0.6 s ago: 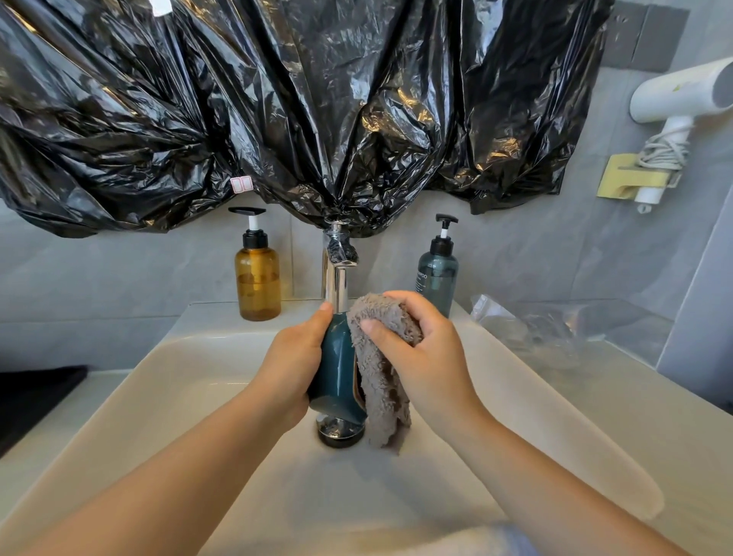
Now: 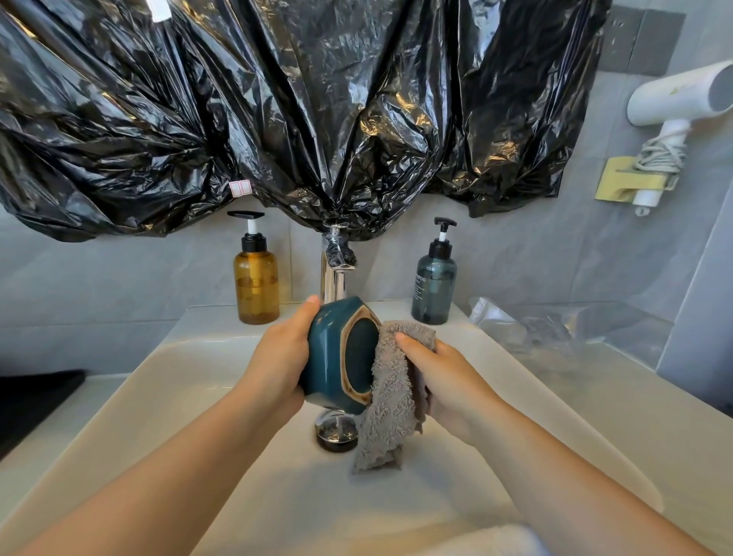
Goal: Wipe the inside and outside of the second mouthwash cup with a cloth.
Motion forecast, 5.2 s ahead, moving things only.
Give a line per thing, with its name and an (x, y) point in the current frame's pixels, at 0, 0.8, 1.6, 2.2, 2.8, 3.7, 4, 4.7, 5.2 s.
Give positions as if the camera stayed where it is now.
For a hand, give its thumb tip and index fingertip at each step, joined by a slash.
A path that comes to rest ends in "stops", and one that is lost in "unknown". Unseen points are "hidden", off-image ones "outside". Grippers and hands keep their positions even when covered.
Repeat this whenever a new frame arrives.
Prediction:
dark teal ceramic cup: (342, 357) (339, 354) (344, 361) (342, 367) (349, 367) (323, 384) (326, 395) (463, 498) hidden
gray fluffy cloth: (391, 393) (381, 392) (405, 411) (389, 397) (396, 413) (402, 439) (400, 462) outside outside
left hand: (318, 291)/(332, 315) (331, 302)/(345, 318) (326, 300)/(341, 317) (333, 301)/(351, 330) (334, 300)/(356, 333) (316, 309)/(324, 343) (341, 321)/(338, 353) (543, 440)/(468, 449) unknown
right hand: (392, 331)/(390, 330) (380, 312)/(379, 313) (398, 327)/(402, 323) (387, 321)/(389, 316) (395, 326)/(399, 324) (374, 428)/(408, 372) (394, 433)/(414, 430) (722, 419)/outside outside

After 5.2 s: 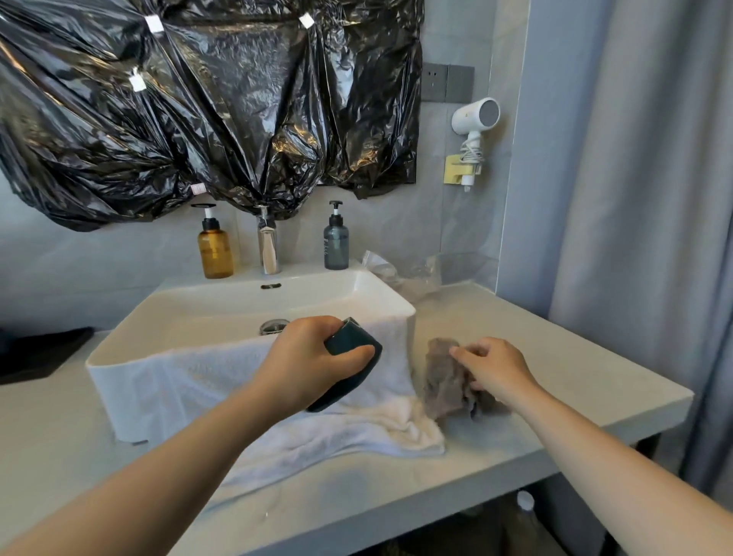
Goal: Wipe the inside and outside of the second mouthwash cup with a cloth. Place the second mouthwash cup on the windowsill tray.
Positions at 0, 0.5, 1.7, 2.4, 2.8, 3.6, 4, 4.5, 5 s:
dark teal ceramic cup: (347, 362) (332, 374) (147, 384) outside outside (31, 335) stops
gray fluffy cloth: (452, 381) (422, 390) (422, 390) hidden hidden hidden hidden hidden hidden
left hand: (368, 344)/(342, 358) (354, 418)/(320, 410) (100, 368)/(123, 386) outside outside (9, 335)/(10, 347) (0, 333)/(7, 354) (26, 350)/(18, 336) (28, 346)/(16, 334)
right hand: (447, 350)/(460, 361) (347, 326)/(337, 364) (223, 313)/(228, 339) (58, 319)/(71, 326) (67, 323)/(78, 328) (75, 328)/(88, 328) (76, 330)/(86, 328) (76, 332)/(87, 330) (81, 333)/(91, 330)

